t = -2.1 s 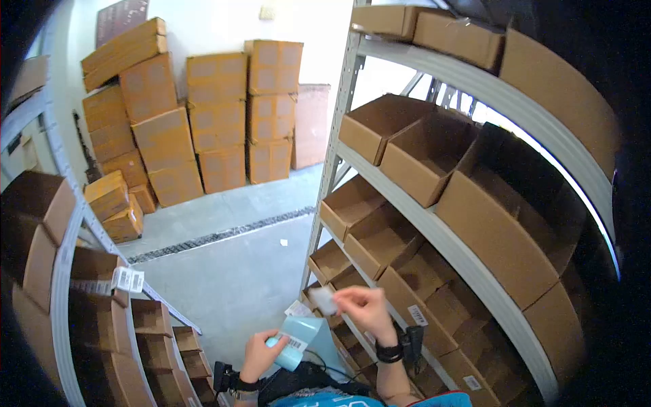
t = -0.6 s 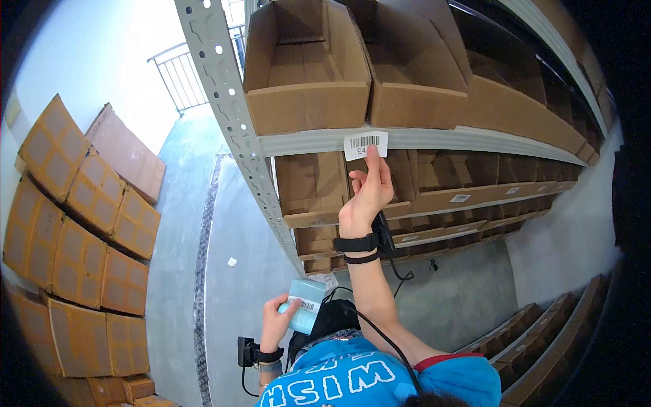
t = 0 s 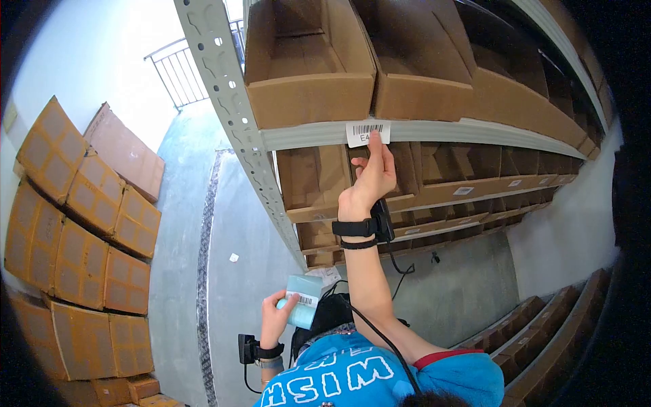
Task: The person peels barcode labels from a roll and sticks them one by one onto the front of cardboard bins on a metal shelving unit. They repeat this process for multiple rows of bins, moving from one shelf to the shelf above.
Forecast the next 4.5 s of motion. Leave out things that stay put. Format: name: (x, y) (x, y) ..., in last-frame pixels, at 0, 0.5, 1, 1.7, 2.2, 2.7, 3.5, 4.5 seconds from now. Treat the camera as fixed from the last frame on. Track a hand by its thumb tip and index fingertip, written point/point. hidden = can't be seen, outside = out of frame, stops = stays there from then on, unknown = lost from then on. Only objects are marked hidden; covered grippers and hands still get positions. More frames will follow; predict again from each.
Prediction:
light blue label roll: (299, 304) (300, 312) (306, 318) (333, 323) (392, 309) (437, 311) (405, 314) (415, 303)
barcode label E4-1: (367, 133) (366, 129) (363, 128) (344, 120) (344, 120) (344, 120) (344, 120) hidden
left hand: (296, 297)/(295, 298) (295, 304)/(295, 306) (302, 312)/(300, 312) (329, 309)/(330, 310) (387, 295)/(384, 290) (444, 296)/(442, 297) (416, 305)/(411, 306) (418, 293)/(413, 288)
right hand: (377, 135)/(374, 140) (378, 138)/(370, 149) (383, 141)/(349, 132) (355, 323)/(357, 333) (412, 308)/(419, 311) (450, 312)/(455, 308) (417, 314)/(418, 314) (436, 303)/(434, 306)

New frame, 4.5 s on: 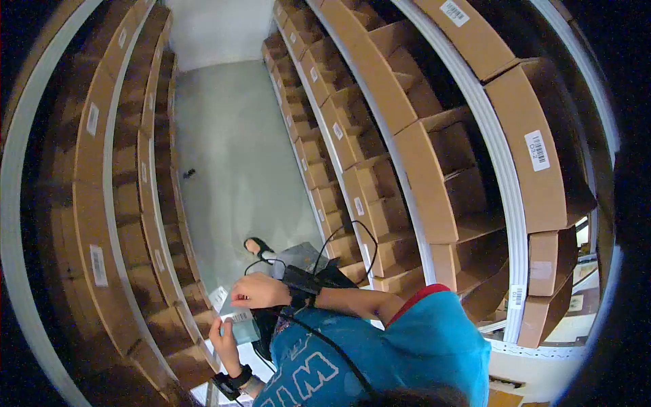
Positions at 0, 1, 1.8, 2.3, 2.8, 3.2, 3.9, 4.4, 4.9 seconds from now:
light blue label roll: (241, 329) (261, 354) (297, 329) (304, 311) (330, 303) (315, 314) (306, 310) (300, 308) (268, 346)
barcode label E4-2: hidden hidden hidden (312, 295) (335, 288) (319, 296) hidden hidden (261, 323)
left hand: (228, 322)/(221, 319) (286, 359)/(266, 334) (306, 345)/(295, 325) (307, 290)/(306, 294) (331, 297)/(326, 285) (314, 302)/(314, 296) (316, 301)/(311, 296) (305, 300)/(298, 295) (249, 345)/(243, 322)
right hand: (236, 305)/(239, 300) (340, 384)/(346, 377) (367, 367)/(372, 362) (360, 334)/(353, 321) (333, 318)/(340, 291) (338, 304)/(353, 282) (332, 319)/(334, 304) (320, 315)/(323, 305) (329, 312)/(328, 307)

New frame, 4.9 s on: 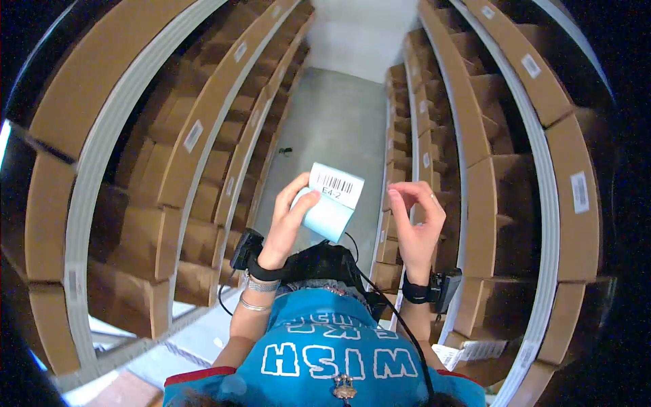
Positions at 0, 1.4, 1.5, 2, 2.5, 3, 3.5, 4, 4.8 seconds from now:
light blue label roll: (325, 212) (258, 224) (248, 222) (232, 204) (253, 182) (261, 193) (261, 200) (254, 206) (252, 205)
barcode label E4-2: (336, 186) (241, 206) (232, 204) (209, 190) (229, 175) (243, 191) (210, 158) (160, 46) (155, 0)
left hand: (317, 194)/(322, 183) (249, 207)/(250, 203) (238, 206)/(239, 202) (219, 196)/(215, 200) (238, 174)/(235, 185) (249, 190)/(248, 198) (248, 198)/(250, 200) (239, 203)/(241, 204) (238, 199)/(240, 201)
right hand: (391, 195)/(394, 187) (256, 206)/(247, 196) (246, 205)/(234, 196) (221, 186)/(215, 181) (242, 166)/(239, 163) (243, 176)/(242, 174) (213, 143)/(213, 146) (175, 47)/(173, 28) (164, 7)/outside

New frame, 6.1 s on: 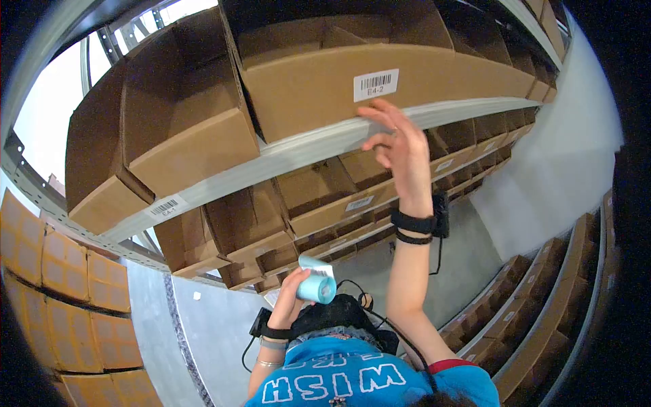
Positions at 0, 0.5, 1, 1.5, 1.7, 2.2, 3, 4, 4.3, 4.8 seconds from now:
light blue label roll: (316, 287) (370, 269) (438, 278) (468, 274) (468, 272) (470, 249) (448, 206) (445, 198) stops
barcode label E4-3: hidden (379, 253) (451, 246) (477, 252) (477, 250) (480, 229) (497, 82) (480, 76) (466, 79) (466, 79)
left hand: (305, 270)/(314, 269) (376, 268)/(371, 245) (442, 261)/(441, 259) (469, 260)/(462, 258) (469, 258)/(461, 256) (471, 236)/(462, 232) (448, 193)/(437, 195) (444, 185)/(431, 188) stops
right hand: (394, 112)/(377, 102) (389, 261)/(390, 261) (454, 245)/(453, 251) (477, 256)/(475, 252) (478, 252)/(475, 250) (478, 230)/(476, 228) (504, 102)/(499, 92) (484, 92)/(480, 84) (472, 114)/(471, 89) (482, 151)/(485, 136)

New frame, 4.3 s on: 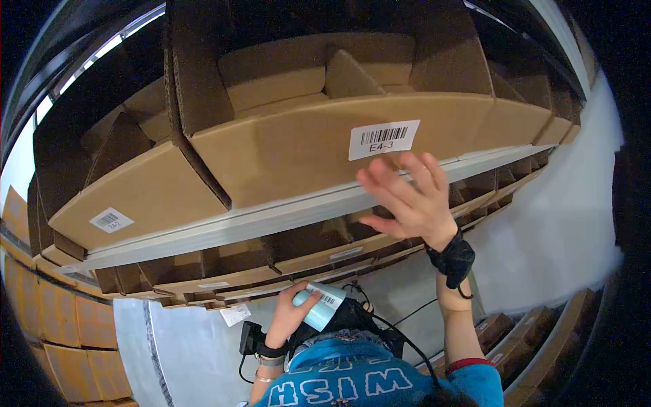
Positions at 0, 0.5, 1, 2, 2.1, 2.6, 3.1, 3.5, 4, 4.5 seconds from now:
light blue label roll: (318, 307) (327, 305) (386, 293) (446, 288) (449, 288) (454, 293) (447, 286) (445, 290) (446, 290) (438, 303)
barcode label E4-4: (325, 297) (337, 292) (404, 274) (446, 267) (450, 270) (459, 275) (508, 185) (523, 139) (513, 129) (504, 126)
left hand: (319, 293)/(312, 289) (325, 292)/(321, 282) (391, 279)/(391, 265) (445, 275)/(436, 272) (448, 276)/(440, 271) (458, 281)/(450, 276) (447, 279)/(440, 273) (445, 279)/(437, 275) (446, 278)/(438, 276) (437, 293)/(430, 290)
right hand: (361, 215)/(361, 166) (390, 265)/(396, 245) (410, 275)/(412, 269) (454, 270)/(453, 263) (457, 273)/(457, 266) (464, 277)/(458, 274) (517, 190)/(520, 186) (531, 163)/(531, 151) (521, 150)/(522, 143) (504, 148)/(509, 139)

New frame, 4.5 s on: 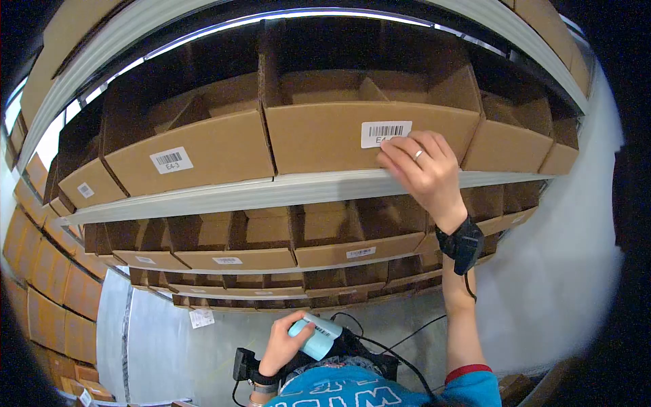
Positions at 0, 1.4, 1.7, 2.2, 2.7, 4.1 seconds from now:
light blue label roll: (314, 338) (327, 359) (351, 342) (429, 311) (464, 305) (459, 308)
barcode label E4-5: hidden (350, 329) (385, 315) (440, 288) (471, 283) (526, 153)
left hand: (313, 326)/(309, 321) (332, 344)/(340, 337) (358, 326)/(358, 327) (433, 295)/(429, 291) (471, 290)/(464, 289) (464, 293)/(458, 291)
right hand: (389, 162)/(391, 150) (368, 322)/(365, 322) (389, 315)/(399, 307) (451, 288)/(449, 283) (481, 285)/(477, 281) (532, 167)/(532, 161)

